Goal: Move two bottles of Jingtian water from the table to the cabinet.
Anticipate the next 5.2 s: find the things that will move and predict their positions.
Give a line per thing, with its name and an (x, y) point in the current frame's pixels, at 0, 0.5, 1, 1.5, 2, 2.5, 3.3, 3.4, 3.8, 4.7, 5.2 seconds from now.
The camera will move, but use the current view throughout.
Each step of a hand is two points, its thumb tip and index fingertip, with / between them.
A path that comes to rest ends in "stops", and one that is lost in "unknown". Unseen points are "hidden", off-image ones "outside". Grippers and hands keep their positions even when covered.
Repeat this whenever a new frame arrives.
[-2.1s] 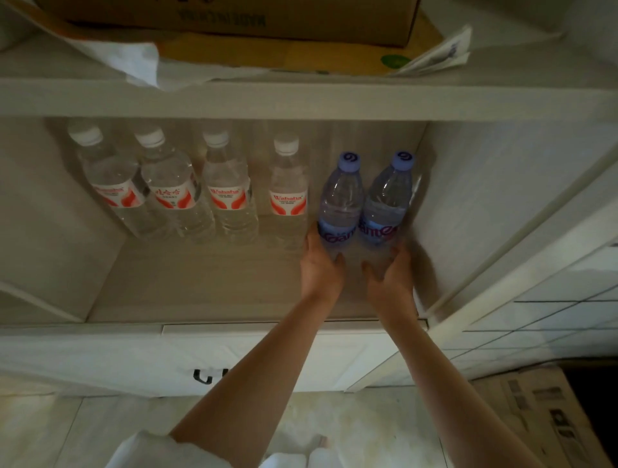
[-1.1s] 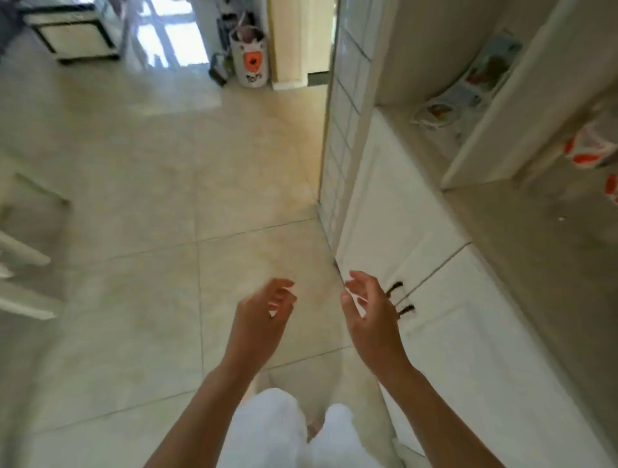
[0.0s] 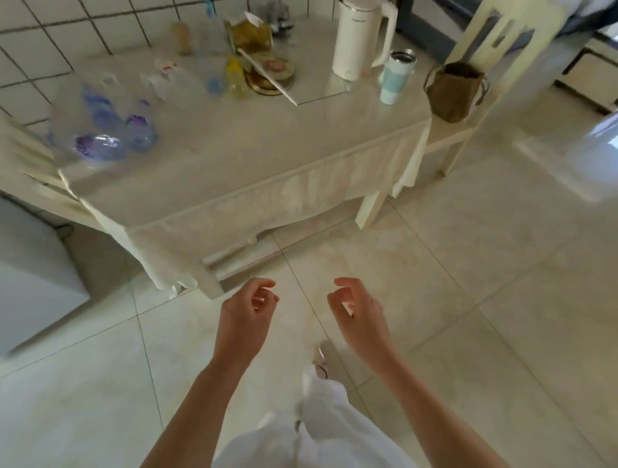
Ganten water bottle with colorful label: (97, 147) (97, 147) (97, 147) (97, 147) (87, 147) (84, 147) (170, 117) (194, 118) (296, 138) (436, 227) (494, 412)
blue Ganten water bottle: (140, 128) (140, 128) (140, 128) (140, 128) (141, 129) (144, 121) (230, 117) (250, 120) (340, 153) (436, 283) outside
left hand: (268, 294)/(278, 288) (229, 179)/(233, 173) (159, 153)/(158, 146) (101, 130)/(91, 161) (100, 134)/(82, 161) (95, 134)/(84, 157) (186, 114)/(173, 119) (210, 120)/(196, 115) (306, 149)/(295, 132) (423, 238)/(440, 223) (466, 426)/(507, 407)
right hand: (331, 294)/(334, 280) (261, 166)/(265, 161) (188, 118)/(197, 121) (123, 111)/(151, 119) (119, 125)/(154, 127) (122, 113)/(146, 126) (213, 117)/(232, 112) (234, 122)/(252, 113) (322, 149)/(345, 147) (429, 258)/(451, 289) (486, 462)/outside

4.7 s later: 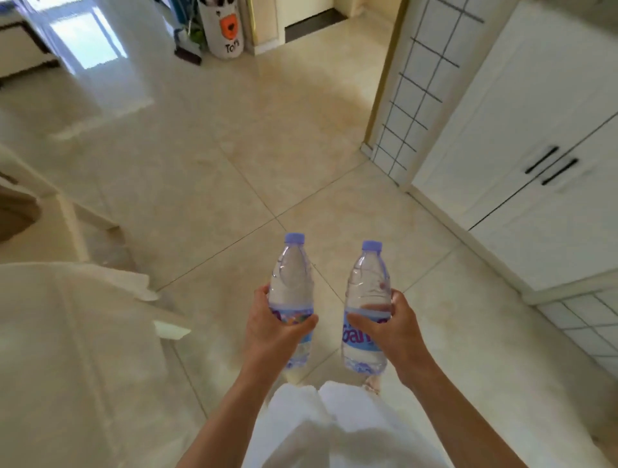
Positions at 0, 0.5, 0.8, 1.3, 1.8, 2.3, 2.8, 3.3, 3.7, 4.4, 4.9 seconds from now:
Ganten water bottle with colorful label: (292, 299) (450, 269) (500, 238) (549, 161) (593, 118) outside outside outside outside outside outside
blue Ganten water bottle: (367, 308) (523, 293) (565, 269) (610, 191) outside outside outside outside outside outside outside
left hand: (316, 321)/(283, 292) (482, 292)/(456, 257) (544, 254)/(502, 225) (592, 161)/(557, 144) outside/(612, 95) outside outside outside outside outside outside
right hand: (345, 317)/(371, 293) (518, 289)/(543, 275) (565, 254)/(590, 251) (613, 165)/outside outside outside outside outside outside outside outside

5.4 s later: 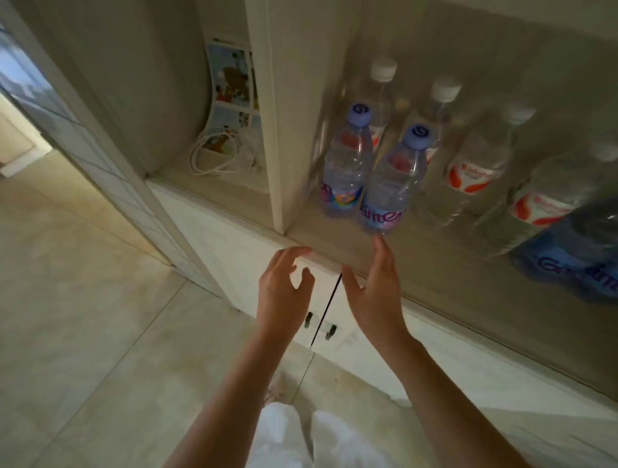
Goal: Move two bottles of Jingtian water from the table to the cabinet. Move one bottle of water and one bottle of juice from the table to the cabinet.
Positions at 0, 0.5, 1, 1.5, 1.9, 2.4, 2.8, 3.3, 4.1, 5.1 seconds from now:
left hand: (303, 270)/(309, 249) outside unknown
right hand: (344, 264)/(374, 230) (181, 448)/(174, 404) outside unknown

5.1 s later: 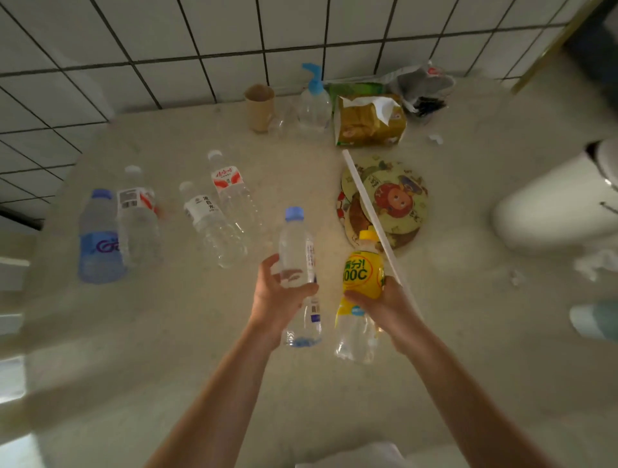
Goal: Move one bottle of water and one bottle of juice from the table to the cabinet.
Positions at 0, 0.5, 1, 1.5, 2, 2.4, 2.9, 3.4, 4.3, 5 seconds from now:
slim clear bottle with blue cap: (299, 278) (281, 464) outside outside hidden hidden hidden hidden hidden hidden
juice bottle with yellow label: (360, 294) outside outside hidden hidden hidden hidden hidden hidden hidden
left hand: (317, 287)/(285, 258) outside/(280, 421) outside outside unknown
right hand: (340, 293)/(357, 285) outside/(364, 458) outside outside unknown

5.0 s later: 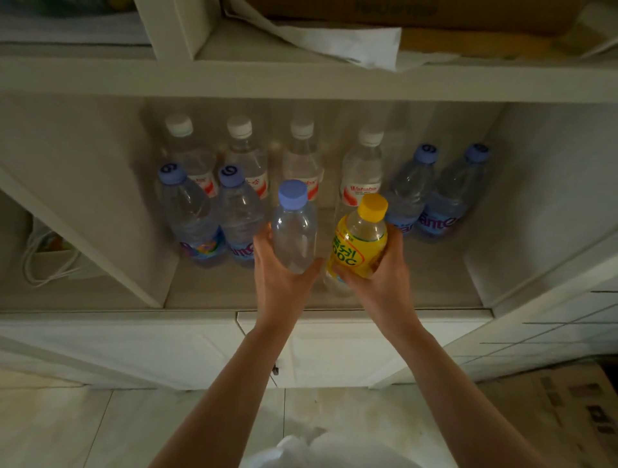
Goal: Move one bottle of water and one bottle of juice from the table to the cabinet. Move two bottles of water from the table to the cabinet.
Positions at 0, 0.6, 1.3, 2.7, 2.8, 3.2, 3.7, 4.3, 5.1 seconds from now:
slim clear bottle with blue cap: (294, 234) (297, 220) (302, 204) hidden hidden hidden hidden hidden hidden
juice bottle with yellow label: (357, 243) (355, 224) (358, 213) hidden hidden hidden hidden hidden hidden
left hand: (325, 262)/(282, 232) (315, 262)/(280, 229) (297, 272)/(279, 240) unknown
right hand: (331, 267)/(369, 224) (334, 267)/(361, 237) (340, 286)/(362, 264) unknown

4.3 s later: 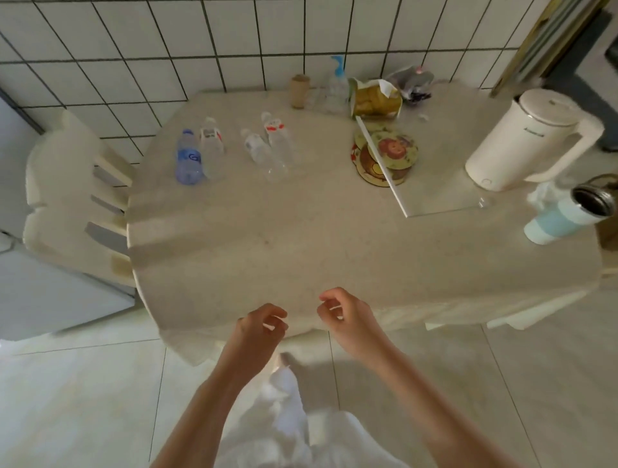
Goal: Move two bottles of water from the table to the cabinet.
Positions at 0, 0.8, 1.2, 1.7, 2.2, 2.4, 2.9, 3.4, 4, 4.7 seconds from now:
clear water bottle with white label: (263, 154) (263, 154) (263, 154) (262, 154) (264, 167) (268, 171) (272, 204) (304, 255) outside outside
clear water bottle with red and white label: (278, 137) (278, 137) (278, 137) (278, 138) (289, 149) (301, 161) (320, 199) (364, 281) outside outside
left hand: (280, 327)/(289, 321) (255, 173)/(255, 167) (266, 152)/(248, 151) (274, 148)/(247, 151) (272, 163)/(255, 161) (276, 169)/(265, 170) (279, 206)/(275, 202) (314, 266)/(313, 251) outside outside
right hand: (319, 306)/(318, 297) (289, 159)/(292, 160) (285, 136)/(292, 136) (271, 136)/(286, 138) (280, 146)/(291, 151) (290, 156)/(301, 166) (307, 197)/(318, 200) (344, 277)/(369, 278) outside outside

